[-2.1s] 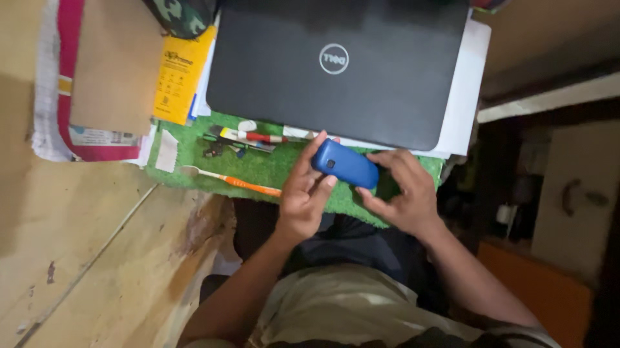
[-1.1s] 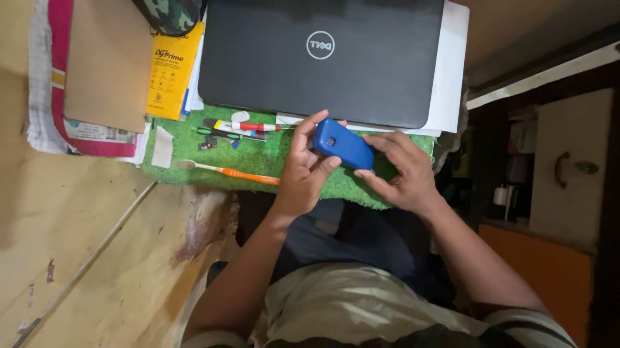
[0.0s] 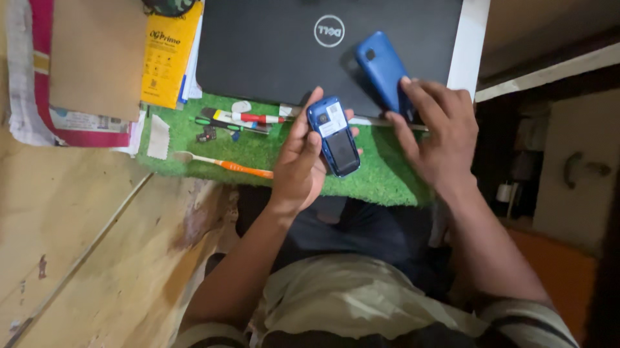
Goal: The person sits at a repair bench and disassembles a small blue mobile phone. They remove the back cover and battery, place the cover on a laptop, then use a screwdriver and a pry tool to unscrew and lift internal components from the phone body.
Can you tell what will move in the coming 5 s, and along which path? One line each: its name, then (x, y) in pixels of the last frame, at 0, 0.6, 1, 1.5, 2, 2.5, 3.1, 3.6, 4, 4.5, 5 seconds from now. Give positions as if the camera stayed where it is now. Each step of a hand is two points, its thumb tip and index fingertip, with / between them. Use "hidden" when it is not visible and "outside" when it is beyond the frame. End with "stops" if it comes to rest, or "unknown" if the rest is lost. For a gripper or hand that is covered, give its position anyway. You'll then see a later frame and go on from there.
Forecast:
blue phone body: (333, 136) (302, 138) (314, 139) (314, 141) (318, 155) (315, 157) (313, 159) (319, 160) stops
blue phone back cover: (385, 73) (336, 100) stops
black phone battery: (341, 152) (311, 153) (320, 155) (376, 104) (337, 99) (331, 104) stops
green and black screwdriver: (226, 125) (226, 125) (226, 125) (226, 125) (226, 125) (226, 125) (226, 125) (222, 124) (218, 123) (284, 121) (365, 118)
orange and white toothbrush: (228, 165) (228, 165) (228, 165) (228, 165) (228, 165) (228, 165) (247, 144) (230, 148) stops
left hand: (315, 131)/(321, 89) (291, 133)/(297, 94) (306, 134)/(312, 99) (317, 145)/(302, 98) (317, 173)/(309, 133) (291, 182)/(287, 163) (235, 148)/(232, 138) (232, 132)/(236, 132) (235, 139)/(243, 136) (258, 127)/(263, 121) (303, 161)/(304, 157)
right hand: (393, 115)/(408, 78) (315, 180)/(314, 133) (324, 179)/(325, 133) (350, 110)/(357, 92) (338, 111)/(330, 74) (345, 158)/(346, 147) (328, 166)/(325, 155) (356, 145)/(360, 141) (376, 133)/(380, 130) (372, 134)/(377, 133) (363, 148)/(368, 108)

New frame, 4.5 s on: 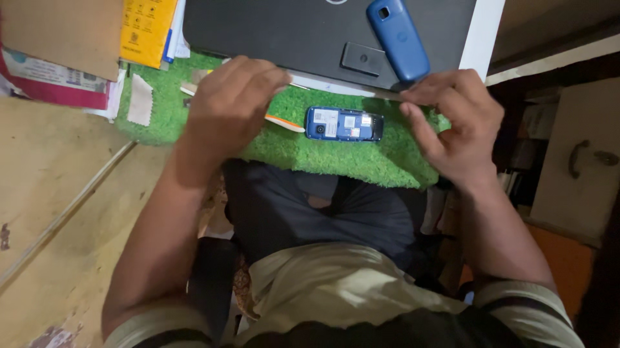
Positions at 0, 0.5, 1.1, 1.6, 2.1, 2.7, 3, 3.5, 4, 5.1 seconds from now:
green and black screwdriver: (286, 90) (386, 93) (419, 93) (391, 123) (381, 131) (370, 140) (364, 145) (364, 142) (364, 139) hidden
left hand: (275, 82)/(282, 74) (334, 122)/(337, 117) (343, 136)/(344, 132) (339, 149)/(342, 116) (340, 148)/(344, 113) (340, 146)/(342, 112) (339, 147)/(342, 112) (340, 146)/(341, 115) (340, 149)/(346, 116) (341, 147)/(342, 126)
right hand: (405, 101)/(411, 100) (400, 114)/(411, 66) (416, 95)/(472, 55) (378, 131)/(415, 106) (358, 145)/(363, 136) (366, 144)/(361, 133) (353, 152)/(361, 135) (362, 142)/(365, 127) (357, 148)/(371, 129) (374, 140)/(373, 129)

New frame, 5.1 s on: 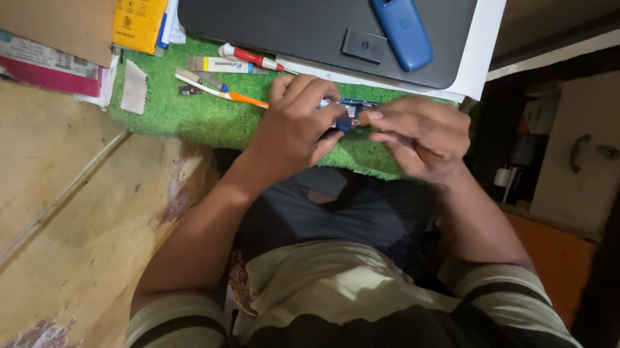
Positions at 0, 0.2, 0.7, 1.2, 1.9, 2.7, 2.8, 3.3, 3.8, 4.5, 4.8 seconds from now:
blue phone back cover: (401, 28) (401, 28) (401, 28) (401, 28) (401, 28) (401, 28) (401, 28) (401, 28) (397, 32) (405, 25) (415, 29)
green and black screwdriver: hidden hidden (364, 143) (333, 144) (360, 123) (368, 120) (368, 119) (379, 112) (418, 87) (478, 50) (506, 32)
left hand: (339, 139)/(340, 117) (341, 139)/(340, 123) (345, 138)/(340, 127) (349, 144)/(344, 127) (348, 138)/(348, 125) (347, 136)/(347, 125) (346, 137)/(346, 126) (345, 136)/(343, 125) (346, 134)/(340, 131) (342, 125)/(331, 106) (356, 152)/(359, 105)
right hand: (373, 130)/(372, 118) (373, 135)/(367, 123) (374, 140)/(364, 127) (327, 153)/(335, 127) (358, 134)/(370, 110) (369, 128)/(374, 105) (383, 123)/(379, 103) (383, 114)/(388, 97) (425, 48)/(433, 20) (449, 28)/(458, 15) (452, 47)/(466, 17)

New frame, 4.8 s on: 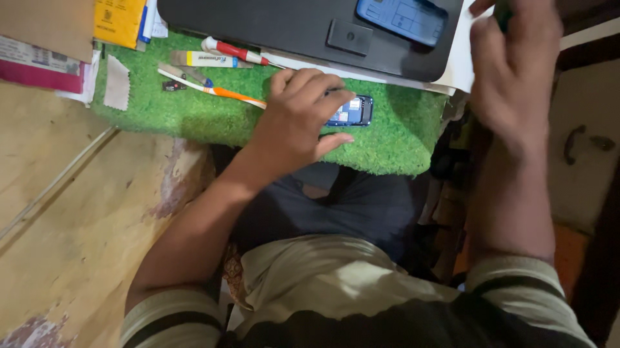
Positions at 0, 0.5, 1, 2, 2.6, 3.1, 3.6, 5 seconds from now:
blue phone body: (343, 110) (347, 111) (347, 111) (341, 108) (341, 109) (342, 109) (342, 110) (309, 104)
green and black screwdriver: (502, 15) (417, 104) (418, 107) hidden hidden hidden (415, 119) (449, 98)
left hand: (349, 145)/(351, 97) (352, 135)/(355, 95) (352, 137)/(354, 97) (345, 141)/(359, 95) (346, 141)/(356, 93) (347, 141)/(358, 93) (349, 143)/(357, 97) (370, 123)/(367, 125)
right hand: (445, 33)/(460, 1) (411, 110)/(427, 85) (413, 108)/(428, 82) (392, 129)/(397, 121) (414, 116)/(399, 102) (409, 139)/(404, 111) (392, 126)/(405, 107) (450, 102)/(474, 89)

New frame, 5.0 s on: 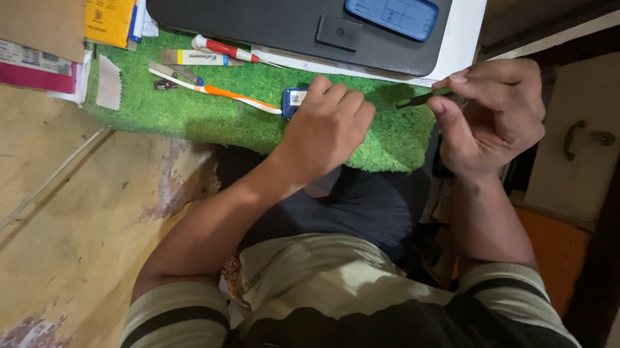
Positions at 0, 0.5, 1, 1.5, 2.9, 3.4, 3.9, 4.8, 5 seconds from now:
blue phone body: (297, 102) (301, 104) (327, 108) stops
green and black screwdriver: (434, 95) (454, 87) (488, 77) (471, 79) (355, 111) (386, 76) (377, 77) (351, 77) (352, 73)
left hand: (359, 120)/(356, 123) (363, 118)/(359, 122) (384, 13)/(392, 2) (374, 18)/(372, 17) (324, 138)/(320, 88) (330, 139)/(321, 91) stops
right hand: (435, 99)/(457, 85) (455, 88)/(476, 74) (497, 75)/(526, 61) (477, 79)/(509, 51) (349, 122)/(356, 103) (393, 79)/(414, 49) (380, 81)/(398, 53) (350, 75)/(346, 55) (345, 84)/(347, 58)

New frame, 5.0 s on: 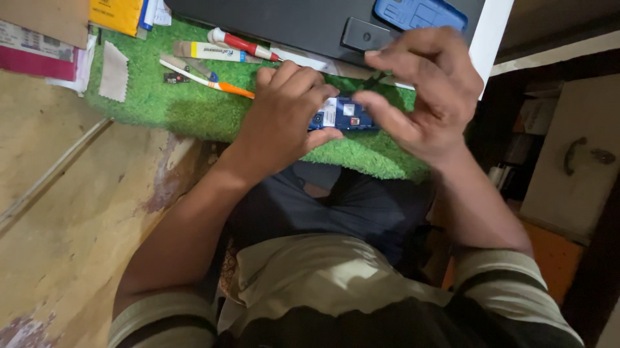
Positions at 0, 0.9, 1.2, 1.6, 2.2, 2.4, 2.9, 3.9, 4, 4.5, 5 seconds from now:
blue phone body: (344, 114) (338, 113) (340, 115) (345, 116) (354, 118) stops
green and black screwdriver: (375, 78) (360, 88) (365, 85) (373, 81) (370, 84) (372, 84) (379, 84) (396, 89) (423, 85) (449, 97) (487, 93)
left hand: (339, 145)/(335, 93) (335, 144)/(331, 94) (341, 145)/(336, 97) (345, 140)/(336, 99) (340, 110)/(343, 94) (349, 109)/(344, 94) (342, 109)/(342, 93) (344, 108)/(337, 102) (344, 108)/(336, 104) (352, 112)/(343, 108) (396, 14)/(396, 12)
right hand: (366, 89)/(373, 63) (374, 90)/(356, 65) (353, 94)/(360, 64) (366, 89)/(365, 65) (372, 87)/(361, 67) (354, 94)/(365, 65) (370, 95)/(375, 68) (405, 96)/(419, 81) (429, 92)/(449, 75) (458, 100)/(484, 74) (507, 84)/(535, 62)

